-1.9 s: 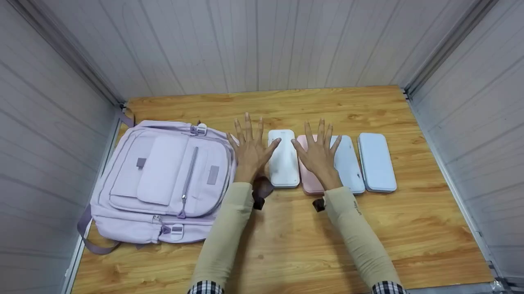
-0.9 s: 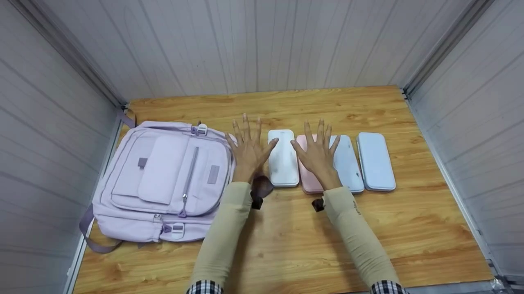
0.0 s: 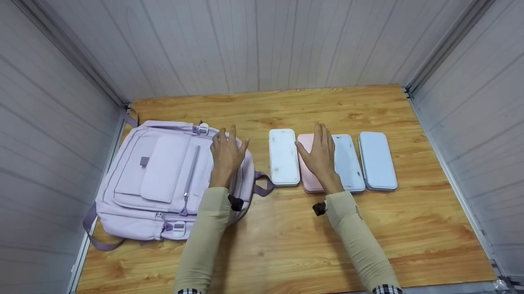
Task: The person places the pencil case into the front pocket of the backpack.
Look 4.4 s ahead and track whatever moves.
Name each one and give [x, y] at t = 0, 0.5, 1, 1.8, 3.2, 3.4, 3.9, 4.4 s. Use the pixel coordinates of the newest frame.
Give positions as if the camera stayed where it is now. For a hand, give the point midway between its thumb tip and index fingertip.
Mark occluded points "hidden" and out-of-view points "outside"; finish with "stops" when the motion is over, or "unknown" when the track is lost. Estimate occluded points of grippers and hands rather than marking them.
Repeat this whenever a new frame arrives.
left hand: [238, 131] [230, 143] [225, 157] [224, 163] [209, 153] [207, 152] [205, 151] [202, 149]
right hand: [304, 131] [305, 131] [307, 136] [303, 147] [285, 172] stops

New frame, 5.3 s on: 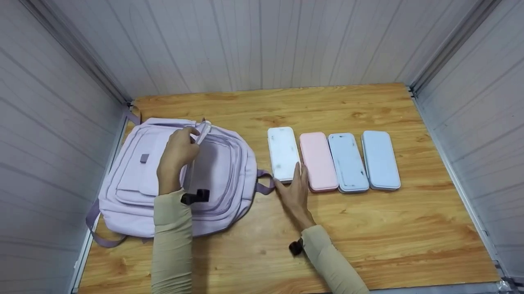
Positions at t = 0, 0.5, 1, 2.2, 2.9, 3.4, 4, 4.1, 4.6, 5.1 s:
white pencil case: [284, 154] [283, 153] [281, 150] [260, 152] [237, 169] [234, 164] [227, 158] [227, 157] [222, 156] [219, 155]
right hand: [285, 169] [285, 167] [286, 164] [270, 165] [250, 178] [255, 170] [251, 163] [251, 162] [246, 160] [242, 161]

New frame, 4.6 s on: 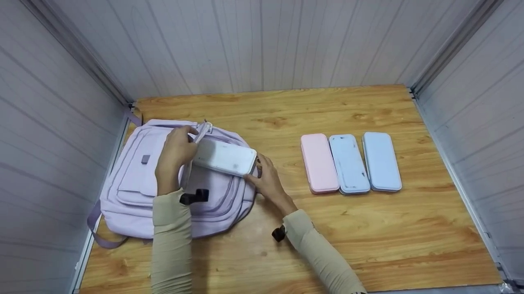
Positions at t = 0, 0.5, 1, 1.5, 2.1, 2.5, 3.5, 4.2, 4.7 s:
white pencil case: [224, 157] [221, 156] [217, 156] [213, 156] [211, 156] [209, 155] stops
right hand: [248, 161] [243, 162] [242, 160] [236, 160] [230, 159] [226, 158] [219, 156] [229, 153] [258, 152]

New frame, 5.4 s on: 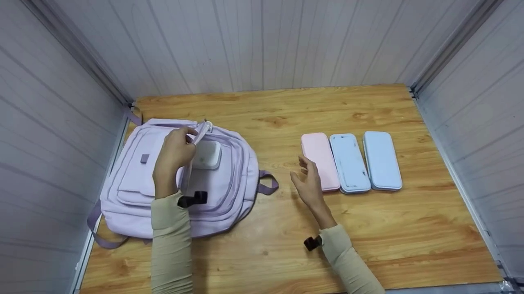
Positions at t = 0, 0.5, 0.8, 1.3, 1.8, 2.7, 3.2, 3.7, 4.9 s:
pink pencil case: [321, 163] [321, 163] [321, 163] [321, 162] [320, 161] [319, 160] [318, 160] [316, 159] [310, 157]
right hand: [293, 163] [311, 172] [319, 179] [328, 185] [324, 183] [321, 178] [323, 177] stops

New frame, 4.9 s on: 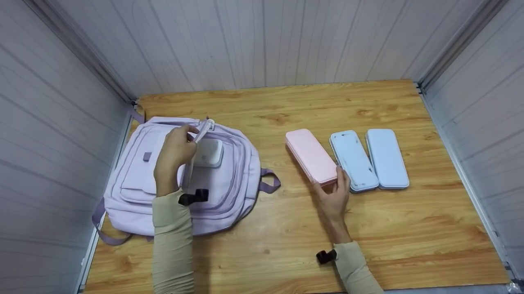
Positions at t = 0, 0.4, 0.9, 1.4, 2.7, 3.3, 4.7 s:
pink pencil case: [312, 156] [305, 155] [290, 158] [274, 165] [234, 192] [229, 188] [219, 185]
right hand: [324, 172] [320, 172] [308, 175] [295, 179] [255, 196] [254, 192] [244, 188]

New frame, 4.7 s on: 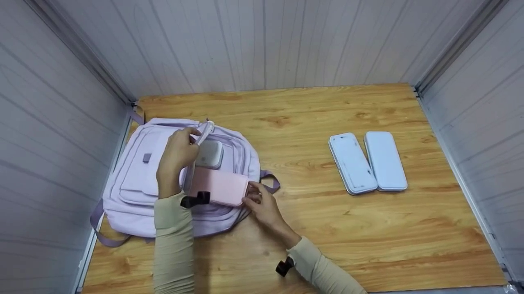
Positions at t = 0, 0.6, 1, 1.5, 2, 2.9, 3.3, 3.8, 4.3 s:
pink pencil case: [219, 186] [213, 185] [210, 181] [205, 180] stops
right hand: [244, 189] [232, 186] [226, 183] [219, 183] [217, 183] [211, 186] [216, 181] [231, 170] [257, 164]

